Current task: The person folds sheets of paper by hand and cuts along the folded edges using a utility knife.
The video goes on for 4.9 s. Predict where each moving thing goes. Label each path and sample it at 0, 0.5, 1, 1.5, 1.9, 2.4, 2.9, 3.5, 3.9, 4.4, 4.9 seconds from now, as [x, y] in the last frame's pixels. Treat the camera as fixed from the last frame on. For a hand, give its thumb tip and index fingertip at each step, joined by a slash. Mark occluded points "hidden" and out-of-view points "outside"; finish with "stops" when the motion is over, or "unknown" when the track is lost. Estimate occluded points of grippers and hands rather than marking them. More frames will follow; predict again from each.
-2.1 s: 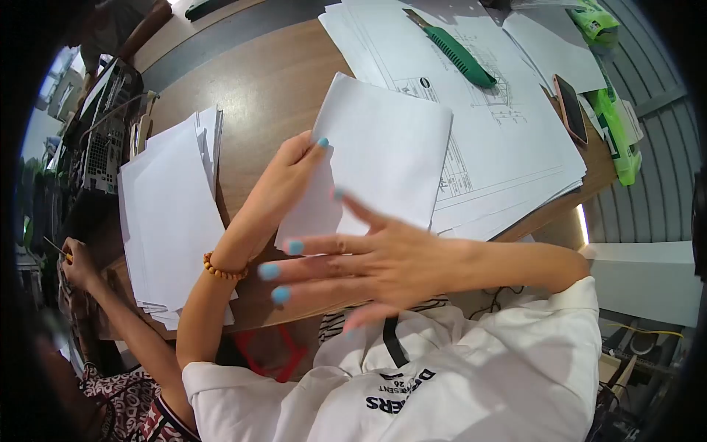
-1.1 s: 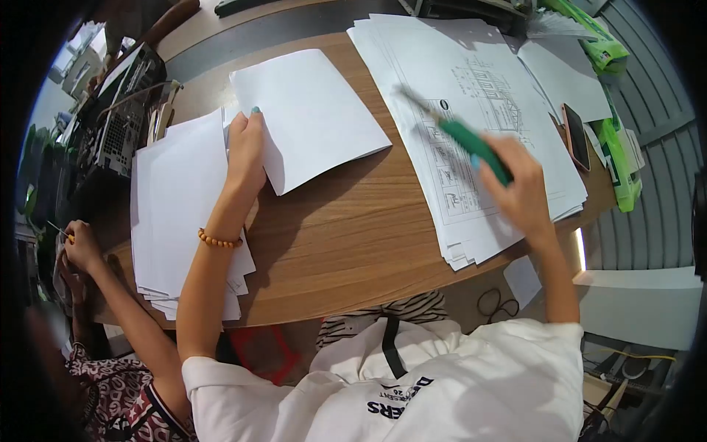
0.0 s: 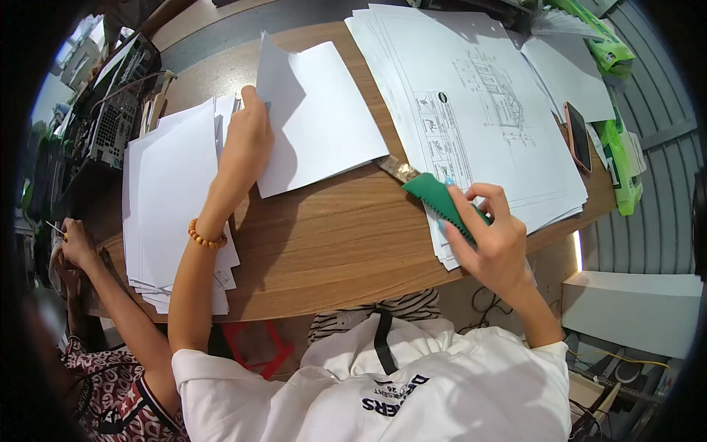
green utility knife: [433, 193] [414, 219] [417, 208] [417, 182] [402, 131] [365, 66] [398, 49] stops
folded white paper sheet: [317, 118] [300, 124] [300, 125] [300, 125] [300, 124] [300, 122] [298, 121] [286, 127] [280, 121] [128, 145] [164, 203]
left hand: [261, 106]/[254, 106] [343, 146]/[323, 105] unknown
right hand: [451, 223]/[455, 188] [427, 250]/[434, 212] [432, 236]/[434, 198] [433, 210]/[433, 172] [414, 155]/[413, 119] [377, 80]/[379, 57] [359, 51]/[357, 35] [284, 52]/[297, 56] [281, 75]/[285, 71] [149, 166]/[115, 190] [223, 208]/[174, 230]

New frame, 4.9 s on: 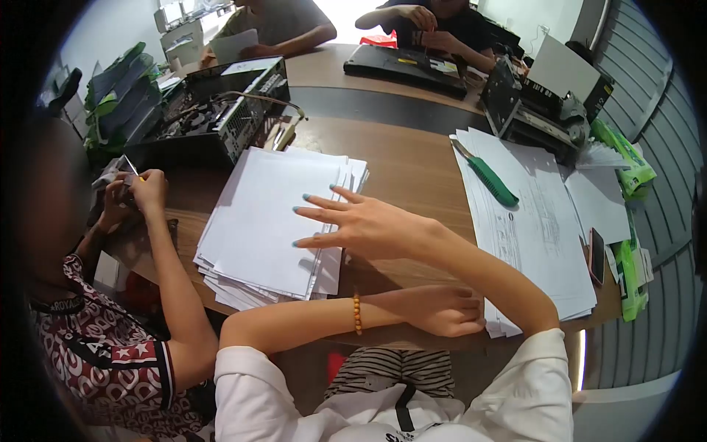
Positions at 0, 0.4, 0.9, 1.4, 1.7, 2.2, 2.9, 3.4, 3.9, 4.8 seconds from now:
green utility knife: [487, 175] [487, 175] [485, 172] [430, 190] stops
large sheet with a house drawing: [527, 224] [527, 224] [527, 224] [527, 224] [527, 224] [527, 280] [535, 272] [530, 270] [536, 264] [529, 260]
left hand: [460, 322]/[476, 316] [468, 337]/[479, 328] [485, 318]/[506, 309] [470, 266]/[489, 267] [473, 259]/[488, 258] [476, 253]/[491, 253] [491, 347]/[520, 286] [496, 263]/[497, 267] [533, 325]/[544, 292] [514, 296]/[529, 270]
right hand: [344, 242]/[297, 239] [326, 240]/[303, 243] [477, 179]/[488, 154] [439, 200]/[450, 171] [517, 282]/[526, 245] [524, 393]/[526, 359] [568, 296]/[567, 291] [549, 313]/[554, 280] [541, 302]/[542, 273] [541, 283]/[531, 261]

